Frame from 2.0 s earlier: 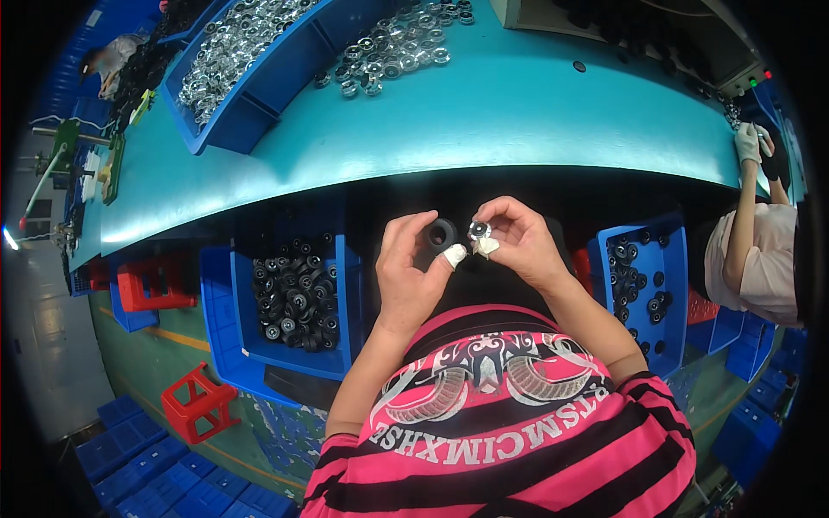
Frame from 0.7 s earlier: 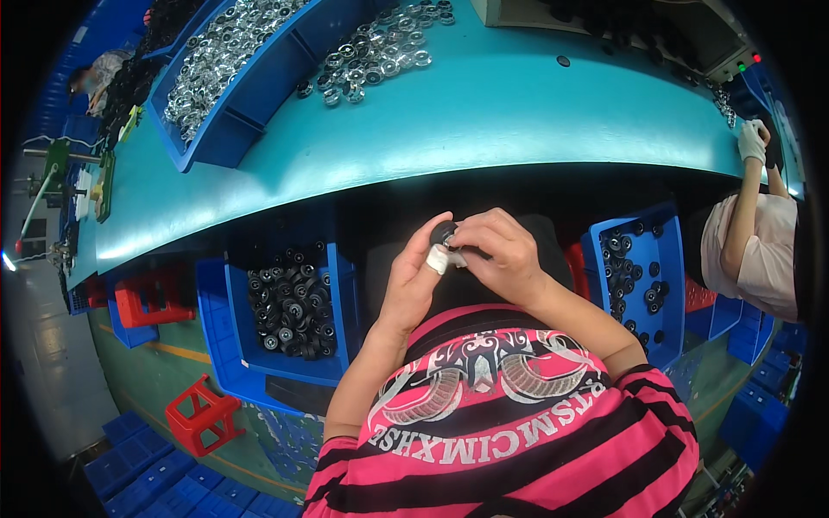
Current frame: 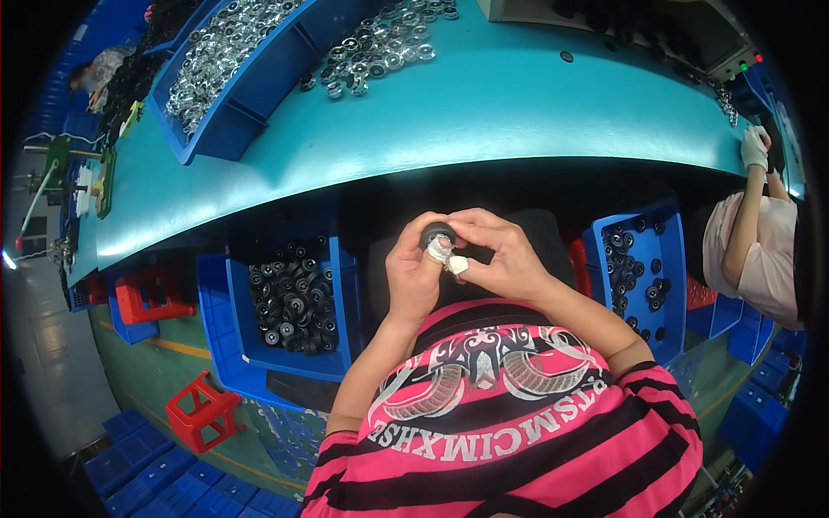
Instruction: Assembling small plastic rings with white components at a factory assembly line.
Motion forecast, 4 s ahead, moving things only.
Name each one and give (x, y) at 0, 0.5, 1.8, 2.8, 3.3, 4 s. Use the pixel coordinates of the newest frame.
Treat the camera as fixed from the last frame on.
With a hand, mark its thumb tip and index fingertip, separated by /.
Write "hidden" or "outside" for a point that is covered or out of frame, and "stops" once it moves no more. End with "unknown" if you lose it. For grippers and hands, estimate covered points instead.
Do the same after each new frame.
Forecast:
chrome wheel hub: (440, 241) (435, 233) (446, 232) (446, 228) stops
right hand: (453, 264)/(444, 227) (450, 254)/(441, 224) (465, 237)/(454, 217) (468, 232)/(454, 212) (463, 236)/(452, 216) (465, 226)/(456, 199)

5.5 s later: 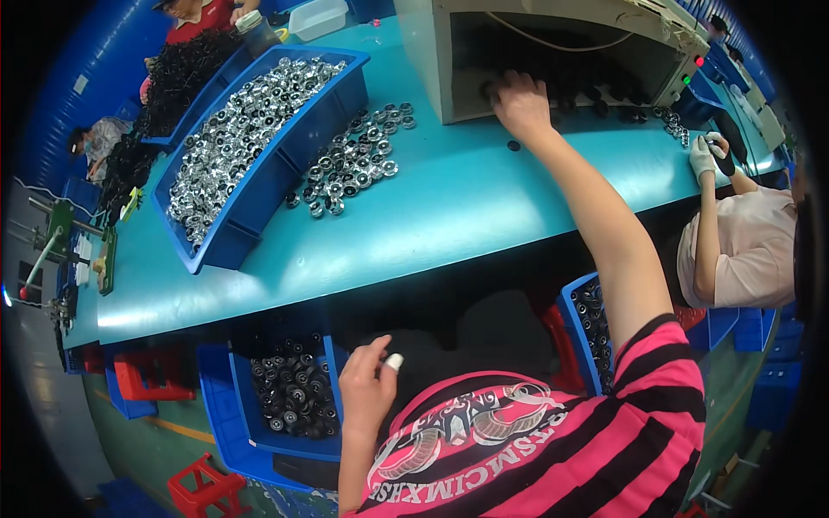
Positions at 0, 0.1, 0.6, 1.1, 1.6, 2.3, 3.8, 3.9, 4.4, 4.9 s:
black rubber tire ring: (491, 92) (494, 109) (426, 293) (401, 331) (399, 342) (393, 338) (417, 327) (417, 328) (412, 337) (416, 336)
chrome wheel hub: hidden hidden hidden hidden hidden (403, 241) (421, 334) (420, 335) (413, 341) (413, 339)
left hand: (390, 361)/(386, 342) (407, 359)/(407, 339) (426, 339)/(404, 302) (403, 349)/(394, 310) (396, 363)/(390, 319) (391, 360)/(385, 316) (429, 342)/(420, 310) (425, 340)/(418, 312) (417, 339)/(413, 322) (416, 335)/(414, 315)
right hand: (497, 101)/(499, 96) (495, 122)/(501, 116) (445, 290)/(432, 292) (436, 322)/(428, 313) (385, 176)/(375, 152) (415, 252)/(407, 230) (439, 339)/(431, 329) (437, 341)/(429, 329) (429, 363)/(419, 331) (432, 351)/(420, 329)

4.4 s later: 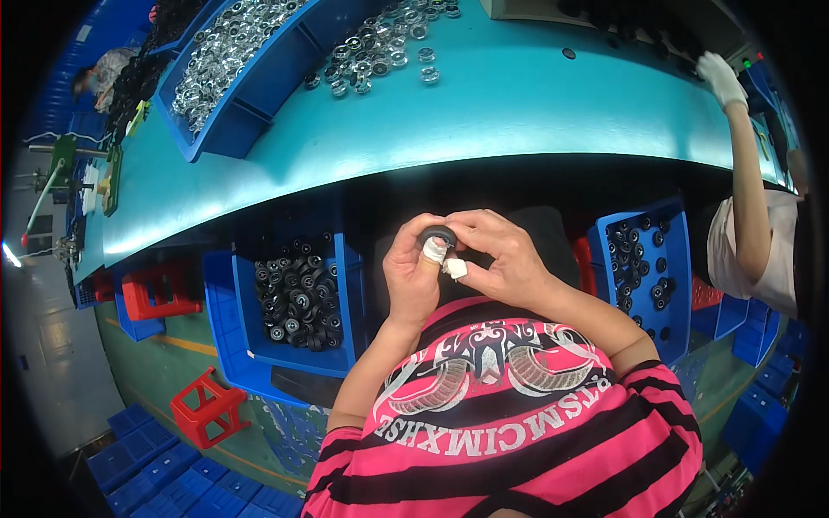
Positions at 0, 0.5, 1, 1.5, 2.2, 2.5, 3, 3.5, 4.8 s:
black rubber tire ring: (437, 238) (441, 238) (450, 244) (454, 233) (450, 233) (448, 233) (443, 234) (450, 235) (381, 240)
chrome wheel hub: (437, 243) (437, 242) (445, 237) (454, 233) (455, 235) (448, 233) (443, 234) hidden (381, 240)
left hand: (443, 241)/(439, 221) (441, 237)/(440, 214) (433, 236)/(449, 204) (428, 226)/(457, 223) (433, 235)/(445, 237) (461, 246)/(433, 228) (458, 248)/(433, 222) (447, 239)/(442, 220) (386, 261)/(370, 226)
right hand: (452, 271)/(445, 231) (457, 257)/(447, 230) (455, 267)/(439, 220) (463, 256)/(453, 209) (460, 254)/(450, 214) (458, 254)/(449, 213) (467, 251)/(446, 214) (473, 236)/(456, 213) (509, 180)/(499, 161)

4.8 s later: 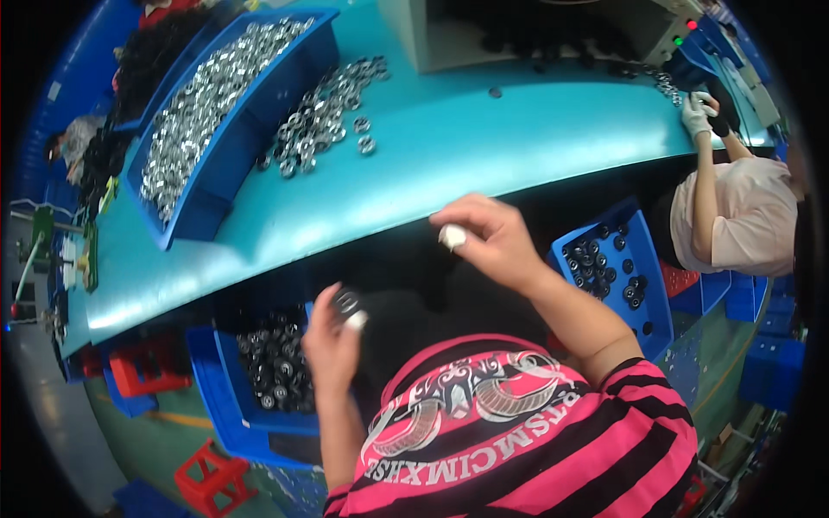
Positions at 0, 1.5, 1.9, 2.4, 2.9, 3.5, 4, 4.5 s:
chrome wheel hub: (367, 145) (366, 145) (385, 199) (401, 286) (400, 294) (392, 293) stops
left hand: (354, 323)/(334, 293) (347, 295)/(382, 270) (343, 293)/(377, 268) (362, 290)/(388, 272) (385, 291)/(394, 269) (391, 296)/(395, 270) (399, 298)/(397, 276) (394, 293)/(394, 274)
right hand: (449, 234)/(437, 218) (370, 153)/(362, 135) (392, 214)/(379, 188) (409, 297)/(401, 275) (416, 294)/(402, 286) (415, 295)/(401, 270) (412, 295)/(404, 280) (406, 297)/(399, 284)

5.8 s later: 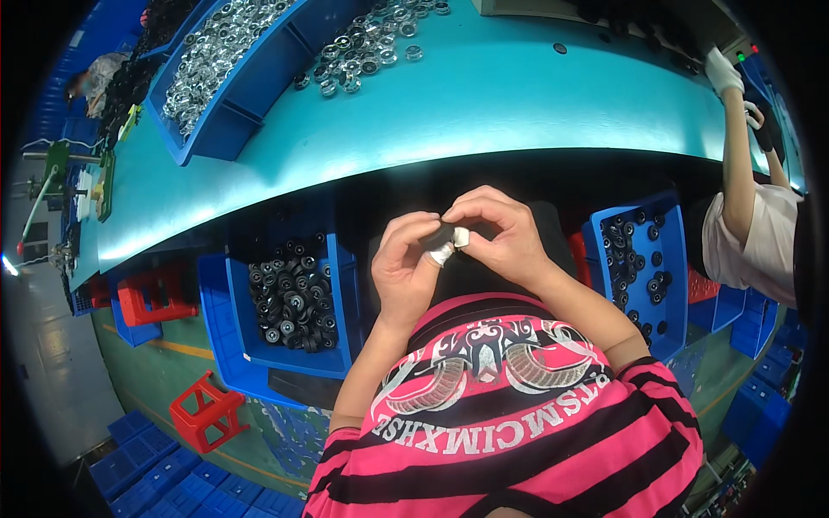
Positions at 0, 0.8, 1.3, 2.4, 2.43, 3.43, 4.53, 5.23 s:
left hand: (446, 247)/(431, 221) (455, 250)/(437, 231) (453, 248)/(440, 225) (450, 245)/(432, 215) (448, 246)/(430, 215) (459, 252)/(447, 213) (389, 270)/(386, 251) (438, 255)/(443, 236)
right hand: (456, 235)/(451, 219) (460, 236)/(454, 218) (462, 235)/(453, 217) (456, 228)/(437, 229) (458, 226)/(439, 227) (455, 238)/(442, 228) outside (543, 9)/outside

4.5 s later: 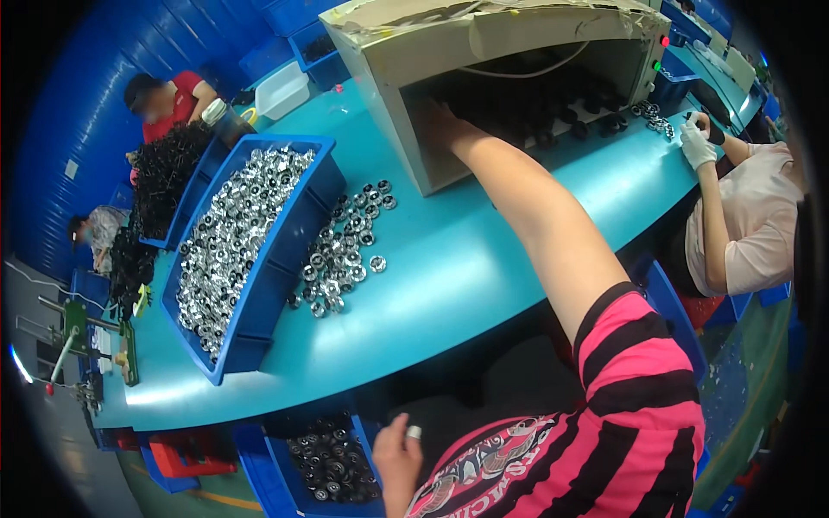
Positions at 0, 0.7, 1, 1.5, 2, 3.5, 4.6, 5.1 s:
black rubber tire ring: hidden (467, 148) (456, 281) (420, 399) (417, 405) stops
chrome wheel hub: (377, 264) (377, 264) (377, 264) (377, 264) (390, 257) (459, 380) (457, 390) (455, 391)
left hand: (412, 434)/(405, 421) (448, 416)/(448, 401) (453, 401)/(445, 373) (392, 400)/(412, 372) (389, 405)/(408, 379) (440, 407)/(404, 393) (435, 414)/(395, 392) (432, 412)/(393, 389)
right hand: (414, 131)/(399, 115) (472, 164)/(453, 139) (470, 294)/(445, 244) (405, 299)/(382, 277) (392, 271)/(383, 255) (467, 395)/(455, 373) (466, 401)/(454, 384) (465, 402)/(452, 385)

